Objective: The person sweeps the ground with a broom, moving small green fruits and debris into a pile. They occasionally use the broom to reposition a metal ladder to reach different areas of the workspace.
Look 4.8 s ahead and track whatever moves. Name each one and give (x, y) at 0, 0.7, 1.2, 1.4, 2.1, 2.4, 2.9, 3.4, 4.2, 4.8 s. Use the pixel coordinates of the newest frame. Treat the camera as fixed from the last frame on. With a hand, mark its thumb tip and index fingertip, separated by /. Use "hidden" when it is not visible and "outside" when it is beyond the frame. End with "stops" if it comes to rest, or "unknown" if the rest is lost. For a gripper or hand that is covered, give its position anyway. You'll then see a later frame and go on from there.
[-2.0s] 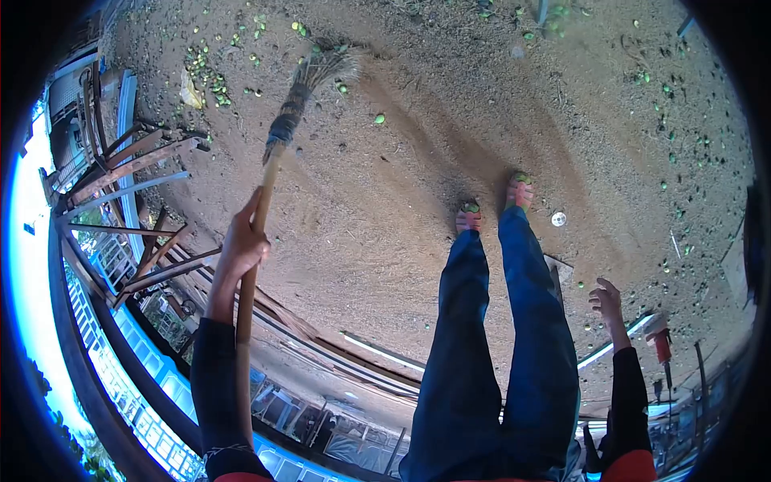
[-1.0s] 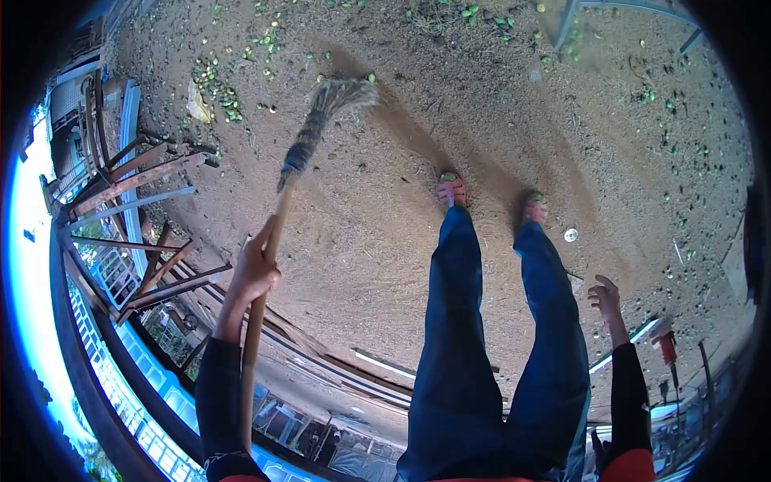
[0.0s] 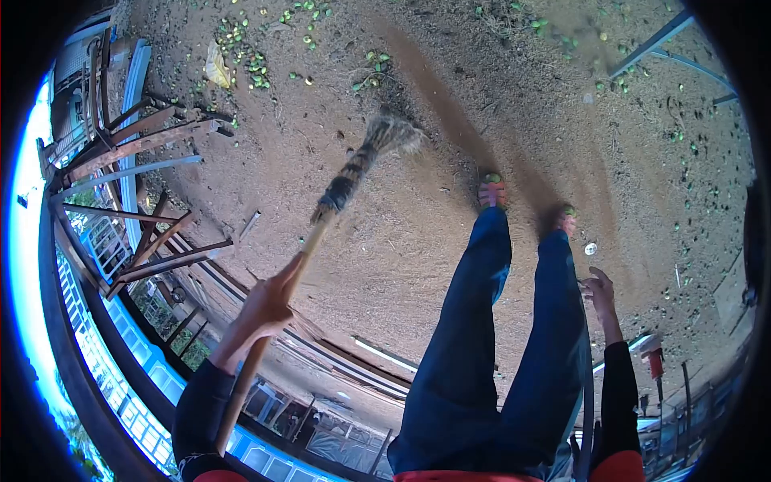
straw broom with wooden handle: (310, 247) (311, 278) (250, 246) (288, 239) (558, 209) (473, 146) (482, 124) (554, 127) (495, 172) (499, 117)
left hand: (284, 304)/(297, 252) (295, 339)/(295, 287) (256, 327)/(242, 267) (280, 291)/(281, 235) (517, 268)/(540, 210) (470, 199)/(464, 131) (483, 251)/(461, 146) (560, 171)/(543, 108) (495, 248)/(484, 169) (507, 207)/(486, 111)
right hand: (588, 280)/(589, 268) (574, 273)/(574, 262) (582, 279)/(583, 267) (569, 270)/(569, 258) (604, 283)/(605, 271) (621, 285)/(621, 274) (643, 279)/(640, 271) (656, 266)/(653, 253) (644, 272)/(641, 260) (644, 270)/(641, 260)

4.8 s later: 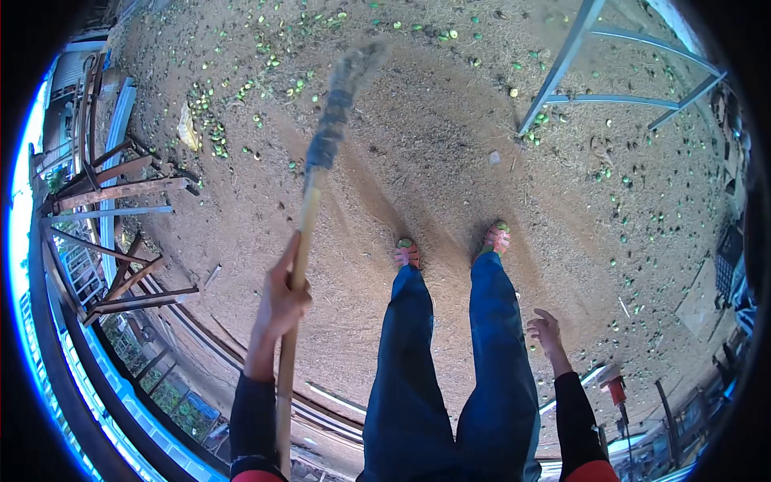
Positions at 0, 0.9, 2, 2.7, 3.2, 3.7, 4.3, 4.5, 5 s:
straw broom with wooden handle: (305, 235) (262, 188) (365, 169) (235, 120) (413, 198) (535, 240) (637, 307) (650, 318) (610, 212)
left hand: (307, 292)/(298, 231) (275, 243)/(276, 194) (335, 252)/(351, 179) (236, 148)/(235, 111) (360, 293)/(378, 224) (538, 322)/(535, 258) (641, 378)/(637, 329) (646, 366)/(644, 330) (630, 399)/(605, 359)
right hand: (535, 320)/(535, 309) (562, 314)/(562, 305) (507, 267)/(508, 258) (532, 269)/(533, 258) (535, 255)/(534, 245) (533, 195)/(533, 194) (635, 283)/(635, 278) (652, 291)/(648, 291) (597, 222)/(599, 207)

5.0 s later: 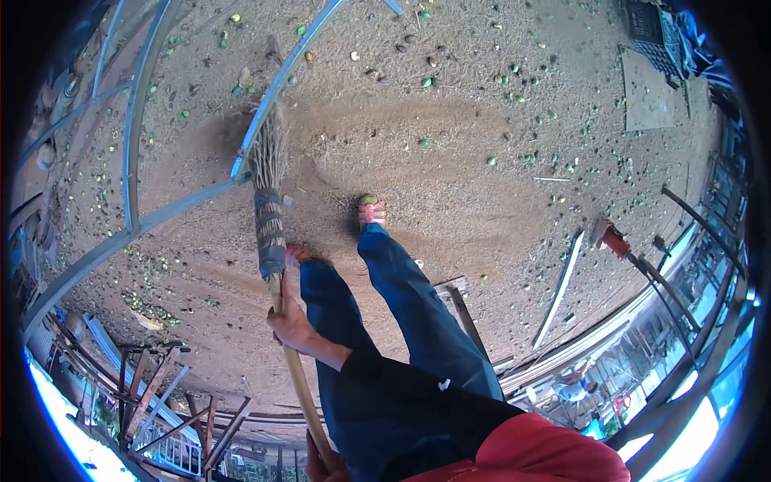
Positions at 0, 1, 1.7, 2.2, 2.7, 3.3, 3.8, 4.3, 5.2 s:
straw broom with wooden handle: (278, 301) (344, 294) (346, 266) (423, 295) (421, 230) (518, 203) (447, 172) (459, 197) (610, 139)
left hand: (348, 459)/(318, 428) (361, 461)/(340, 432) (339, 407)/(329, 362) (372, 445)/(370, 398) (403, 391)/(395, 338) (508, 399)/(493, 345) (470, 360)/(441, 301) (469, 428)/(431, 378) (598, 258)/(596, 199)
right hand: (276, 316)/(296, 270) (336, 326)/(361, 277) (336, 271)/(346, 257) (408, 307)/(416, 292) (407, 238)/(416, 225) (510, 235)/(512, 205) (437, 197)/(448, 168) (448, 267)/(459, 220) (593, 151)/(597, 147)

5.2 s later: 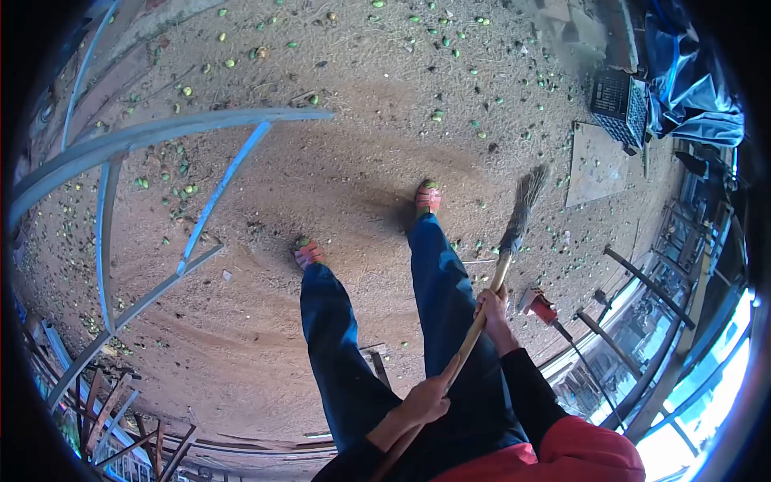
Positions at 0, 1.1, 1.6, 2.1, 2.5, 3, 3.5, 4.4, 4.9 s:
straw broom with wooden handle: (494, 289) (543, 207) (487, 149) (568, 155) (537, 129) (608, 147) (570, 108) (571, 50) (582, 93)
left hand: (442, 399)/(451, 354) (554, 290)/(543, 249) (567, 372)/(543, 338) (591, 209)/(577, 175) (617, 347)/(584, 341) (622, 179)/(612, 156) (668, 275)/(652, 281) (666, 184)/(631, 149) (614, 123)/(596, 95)
right hand: (479, 292)/(486, 285) (530, 198)/(532, 193) (494, 197)/(482, 164) (552, 141)/(554, 138) (602, 160)/(577, 135) (594, 126)/(593, 130) (590, 113)/(583, 120) (577, 62)/(565, 64) (559, 73)/(560, 77)

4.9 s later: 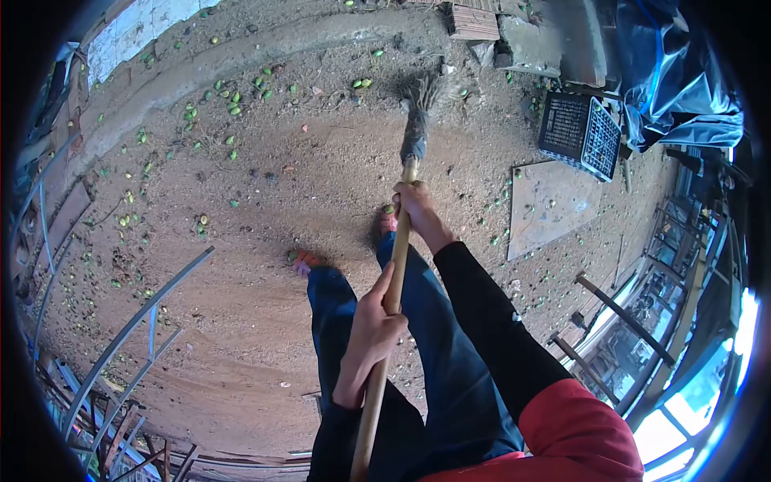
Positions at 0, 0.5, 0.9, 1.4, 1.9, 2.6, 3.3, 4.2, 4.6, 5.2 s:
straw broom with wooden handle: (401, 241) (289, 244) (285, 253) (218, 302) (234, 268) (146, 328) (141, 266) (101, 293) (86, 261) (90, 288)
left hand: (403, 319)/(395, 266) (342, 425)/(304, 369) (288, 338)/(267, 289) (281, 454)/(252, 410) (290, 419)/(259, 367) (210, 433)/(184, 397) (162, 387)/(147, 341) (109, 368)/(115, 344) (81, 309)/(91, 288) (95, 338)/(99, 315)
right hand: (398, 189)/(401, 193) (280, 254)/(290, 242) (285, 197)/(289, 199) (221, 315)/(231, 308) (244, 272)/(252, 263) (154, 329)/(160, 320) (160, 262)/(164, 257) (115, 293)/(119, 280) (88, 244)/(90, 230) (91, 273)/(91, 260)

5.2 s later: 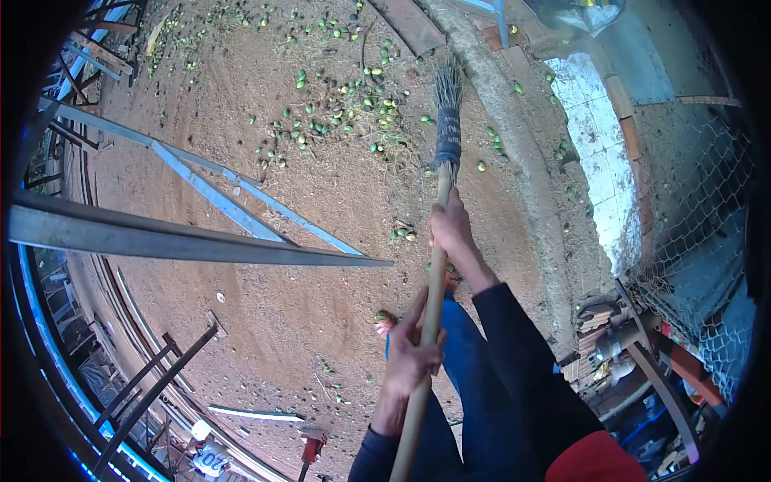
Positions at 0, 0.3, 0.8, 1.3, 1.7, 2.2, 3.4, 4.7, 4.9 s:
straw broom with wooden handle: (440, 247) (412, 261) (412, 288) (420, 293) (470, 317) (411, 288) (415, 325) (566, 293) (598, 303)
left hand: (443, 360)/(424, 295) (416, 392)/(400, 334) (412, 432)/(397, 382) (421, 424)/(406, 377) (435, 440)/(436, 385) (410, 436)/(397, 382) (375, 454)/(383, 404) (572, 276)/(572, 281) (586, 283)/(587, 287)
right hand: (433, 207)/(440, 191) (408, 242)/(419, 224) (406, 302)/(425, 277) (415, 303)/(426, 277) (461, 315)/(484, 290) (404, 300)/(419, 267) (405, 314)/(408, 317) unknown

